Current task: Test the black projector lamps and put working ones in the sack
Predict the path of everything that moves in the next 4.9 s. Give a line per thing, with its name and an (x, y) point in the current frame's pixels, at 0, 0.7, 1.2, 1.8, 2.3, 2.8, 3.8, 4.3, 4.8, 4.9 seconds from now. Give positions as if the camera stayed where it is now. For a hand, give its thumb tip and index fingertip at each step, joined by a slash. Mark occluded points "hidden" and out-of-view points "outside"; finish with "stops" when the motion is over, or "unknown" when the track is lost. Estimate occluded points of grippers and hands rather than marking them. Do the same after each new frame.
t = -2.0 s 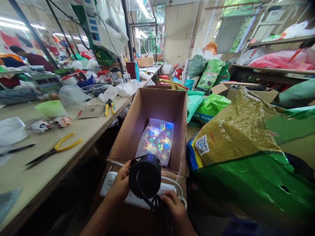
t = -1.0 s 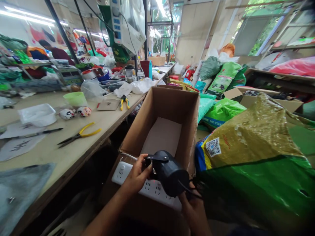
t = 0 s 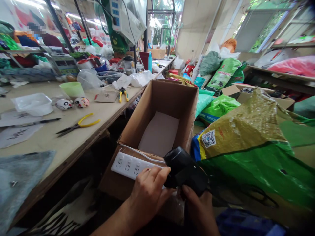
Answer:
black projector lamp with cord: (186, 170) (181, 177) outside outside outside outside outside outside outside outside
left hand: (173, 188)/(171, 170) (186, 202)/(182, 189) outside/(238, 222) outside/(237, 235) outside (243, 235)/(233, 228) outside/(249, 225) outside outside outside
right hand: (183, 183)/(186, 175) (181, 216)/(179, 192) outside outside outside outside outside outside unknown

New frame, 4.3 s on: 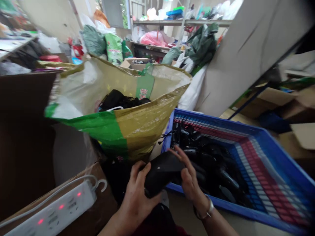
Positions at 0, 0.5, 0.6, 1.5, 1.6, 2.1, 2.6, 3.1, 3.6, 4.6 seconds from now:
black projector lamp with cord: (162, 172) (176, 185) (184, 182) hidden hidden hidden hidden hidden hidden hidden
black projector lamp with cord: hidden hidden hidden hidden hidden (132, 92) hidden hidden outside outside
green and gold woven sack: (121, 108) (121, 108) (121, 108) (133, 113) (134, 114) (115, 119) stops
left hand: (153, 187)/(149, 166) (168, 195)/(166, 168) (176, 199)/(173, 166) (131, 151)/(135, 146) (134, 151)/(137, 145) (95, 126)/(93, 103) unknown
right hand: (181, 169)/(175, 148) (201, 161)/(180, 159) (213, 161)/(190, 159) unknown

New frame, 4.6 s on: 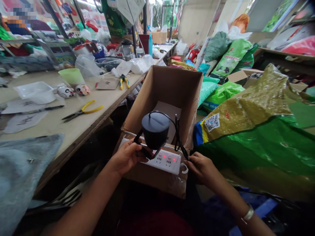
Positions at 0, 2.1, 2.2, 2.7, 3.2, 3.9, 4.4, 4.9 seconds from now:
black projector lamp with cord: (156, 130) (147, 137) (148, 136) (148, 138) (164, 138) (180, 153) (51, 185) hidden
right hand: (185, 161)/(184, 165) (169, 166)/(164, 164) (169, 166)/(164, 164) (169, 166)/(164, 163) (183, 151)/(180, 148) (184, 165)/(180, 157) (112, 171)/(110, 166) outside

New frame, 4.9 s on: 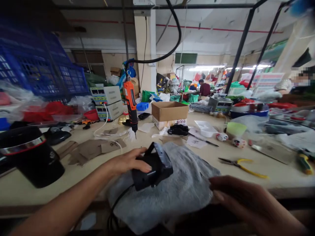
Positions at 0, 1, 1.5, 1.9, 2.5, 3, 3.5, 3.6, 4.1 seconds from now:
black projector lamp with cord: (152, 168) (151, 164) (149, 163) (148, 162) outside hidden hidden hidden hidden
left hand: (147, 168)/(147, 151) (147, 164)/(152, 156) unknown
right hand: (214, 202)/(205, 186) (173, 141)/(176, 137) (169, 136)/(167, 139) (166, 161)/(163, 151) outside/(211, 186) unknown

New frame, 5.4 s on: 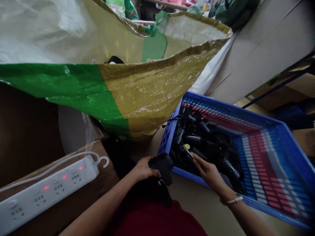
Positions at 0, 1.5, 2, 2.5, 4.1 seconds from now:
black projector lamp with cord: (161, 166) (162, 165) (161, 165) (154, 152) hidden
small brush with pale bristles: (190, 153) (188, 155) (188, 153) (177, 154) hidden
left hand: (161, 175)/(158, 165) (158, 171)/(158, 167) (158, 172)/(157, 165) (151, 163)/(145, 145) unknown
right hand: (194, 162)/(191, 153) (196, 162)/(188, 158) (191, 159)/(193, 165) (174, 168)/(177, 147) unknown

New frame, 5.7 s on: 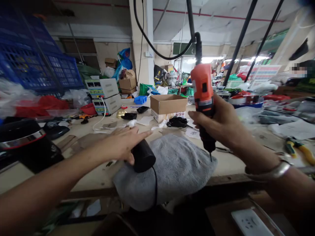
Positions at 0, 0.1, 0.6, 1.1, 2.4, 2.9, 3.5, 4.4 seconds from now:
black projector lamp with cord: hidden (139, 156) (144, 162) (147, 159) (166, 161) (166, 160) (165, 159) (163, 160)
orange and black electric screwdriver: (205, 107) (212, 107) (193, 99) (158, 108) (138, 91) (134, 98) (152, 81) (166, 84)
right hand: (189, 114)/(194, 107) (196, 115)/(198, 111) (191, 105)/(195, 113) (173, 112)/(177, 110) (155, 89)/(162, 101) (155, 95)/(159, 105) (166, 81)/(172, 91) (181, 81)/(185, 96)

